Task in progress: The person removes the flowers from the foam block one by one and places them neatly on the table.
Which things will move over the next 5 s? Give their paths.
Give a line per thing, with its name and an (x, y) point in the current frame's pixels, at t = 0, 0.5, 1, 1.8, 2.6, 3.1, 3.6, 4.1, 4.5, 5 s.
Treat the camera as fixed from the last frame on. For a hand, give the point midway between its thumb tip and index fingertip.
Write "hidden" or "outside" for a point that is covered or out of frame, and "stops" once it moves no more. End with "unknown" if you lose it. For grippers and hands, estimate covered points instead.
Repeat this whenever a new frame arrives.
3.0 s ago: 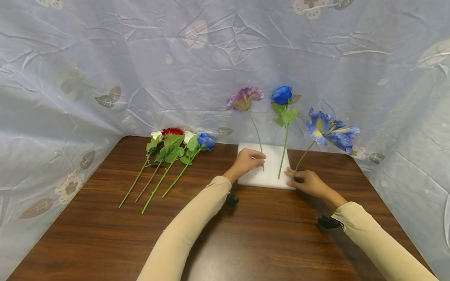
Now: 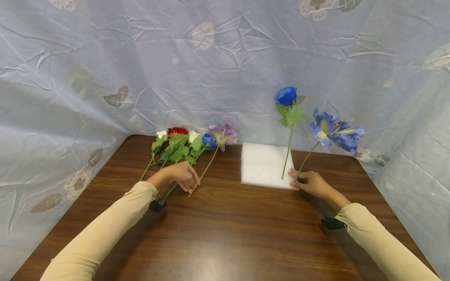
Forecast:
left hand: (197, 186) (189, 187) (188, 185) (189, 186) (191, 183) (202, 177) (233, 170) (266, 166) (277, 167) (282, 169)

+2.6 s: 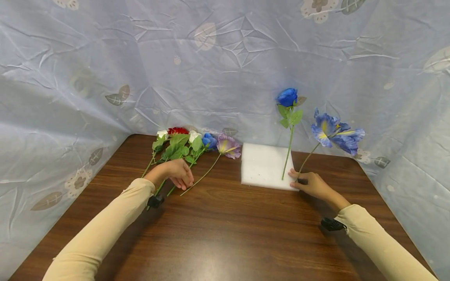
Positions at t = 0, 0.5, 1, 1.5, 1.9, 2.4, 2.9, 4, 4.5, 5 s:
left hand: (192, 183) (202, 177) (233, 170) (266, 166) (278, 168) (283, 170) stops

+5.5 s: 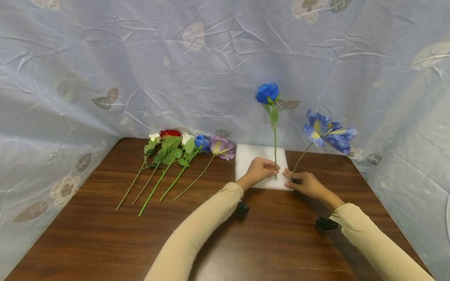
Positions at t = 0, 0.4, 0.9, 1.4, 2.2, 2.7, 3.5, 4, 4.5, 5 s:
blue rose with leafy stem: (274, 127) (270, 126) (256, 119) (236, 114) (197, 114) (174, 119) (142, 131) (128, 144) (124, 153) (126, 161)
left hand: (277, 171) (272, 171) (254, 165) (231, 160) (190, 156) (169, 160) (133, 170) (115, 181) (111, 188) (111, 192)

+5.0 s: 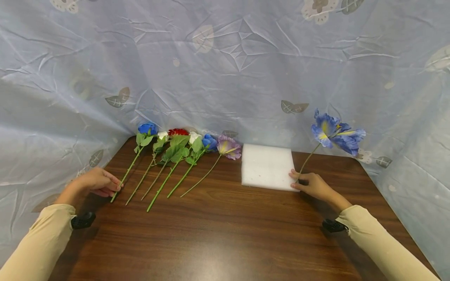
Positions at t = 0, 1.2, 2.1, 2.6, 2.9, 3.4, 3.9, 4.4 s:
left hand: (121, 188) (123, 189) (139, 164) (195, 152) (235, 154) (277, 166) (293, 168) (301, 169)

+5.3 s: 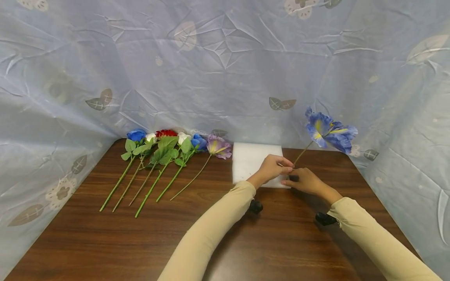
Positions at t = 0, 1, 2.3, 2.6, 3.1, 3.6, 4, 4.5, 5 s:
blue and yellow iris flower: (313, 140) (299, 127) (264, 126) (249, 130) (235, 140) (230, 150) (218, 151) (213, 150) (217, 151)
left hand: (291, 168) (287, 161) (244, 164) (232, 168) (219, 175) (213, 182) (205, 181) (198, 177) (204, 179)

